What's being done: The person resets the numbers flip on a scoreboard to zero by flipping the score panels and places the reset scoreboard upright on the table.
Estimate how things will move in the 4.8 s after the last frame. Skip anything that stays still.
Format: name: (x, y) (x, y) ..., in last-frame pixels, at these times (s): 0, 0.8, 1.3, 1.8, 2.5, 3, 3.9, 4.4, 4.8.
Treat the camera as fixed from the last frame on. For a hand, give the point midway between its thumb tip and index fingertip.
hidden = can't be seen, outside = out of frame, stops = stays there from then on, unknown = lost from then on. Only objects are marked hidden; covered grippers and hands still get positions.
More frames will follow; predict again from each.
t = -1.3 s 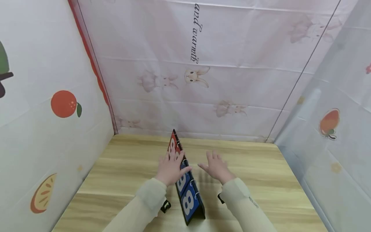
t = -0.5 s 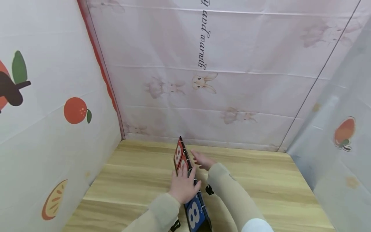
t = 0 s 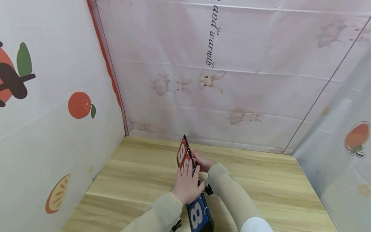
red number card (9/8): hidden (195, 141) (195, 135) (192, 130) (173, 151) (180, 154) stops
left hand: (199, 173) (199, 174) (199, 174) (199, 173) (199, 173) (199, 173) (203, 179) (203, 186) unknown
right hand: (186, 150) (194, 145) (195, 137) (192, 132) (181, 148) (182, 149) (187, 151) stops

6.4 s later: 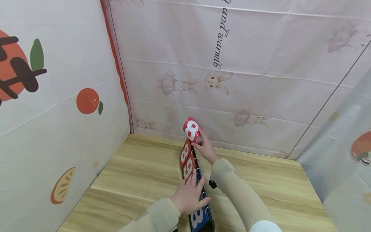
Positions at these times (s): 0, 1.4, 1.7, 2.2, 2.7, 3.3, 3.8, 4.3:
red number card (8/7): (192, 130) (185, 153) stops
red number card (7/6): hidden hidden hidden hidden (195, 145) (202, 141) (207, 139) (199, 131)
right hand: (192, 135) (195, 143) (192, 147) (189, 153) (192, 151) (205, 142) (199, 141) (190, 142)

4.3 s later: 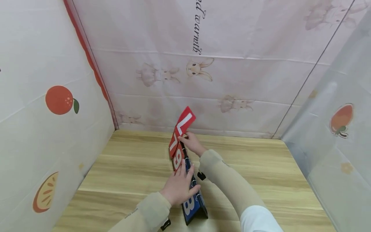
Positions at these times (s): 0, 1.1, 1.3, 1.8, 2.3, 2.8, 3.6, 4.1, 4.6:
red number card (7/6): (185, 122) (161, 139) (174, 144) stops
red number card (6/5): hidden hidden hidden hidden hidden hidden (186, 130) (187, 124) (189, 121)
right hand: (176, 134) (170, 141) (171, 143) (181, 136) (178, 139) (179, 141) (188, 135) (190, 126) (191, 123)

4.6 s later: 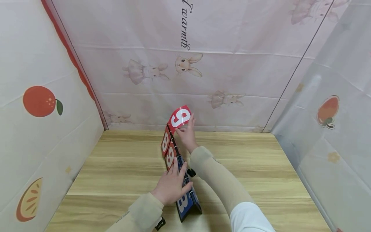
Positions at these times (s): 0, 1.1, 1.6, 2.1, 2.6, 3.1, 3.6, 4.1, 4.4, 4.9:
red number card (6/5): (180, 119) (177, 114) (159, 121) (152, 135) (165, 144) stops
red number card (5/4): hidden hidden hidden hidden hidden hidden hidden (176, 131) (178, 130) (184, 122)
right hand: (182, 121) (178, 117) (160, 130) (163, 138) (168, 130) (169, 137) (169, 137) (173, 137) (176, 136) (183, 128)

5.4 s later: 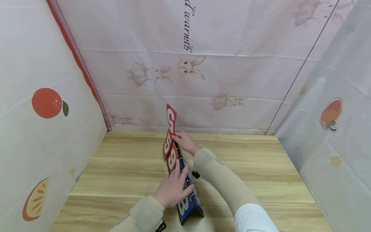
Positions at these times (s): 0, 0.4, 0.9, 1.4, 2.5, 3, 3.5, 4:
red number card (5/4): (172, 120) (156, 130) (154, 137) (167, 145) stops
right hand: (169, 135) (167, 136) (165, 138) (166, 138) (173, 140) (173, 142) (174, 143) (180, 138)

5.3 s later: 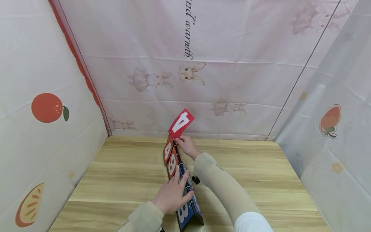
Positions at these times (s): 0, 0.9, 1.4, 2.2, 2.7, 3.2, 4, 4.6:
red number card (4/3): (181, 123) (181, 123) (177, 122) (167, 150) stops
right hand: (172, 139) (172, 137) (169, 138) (173, 140) (173, 145) (173, 146) (178, 145) (181, 141)

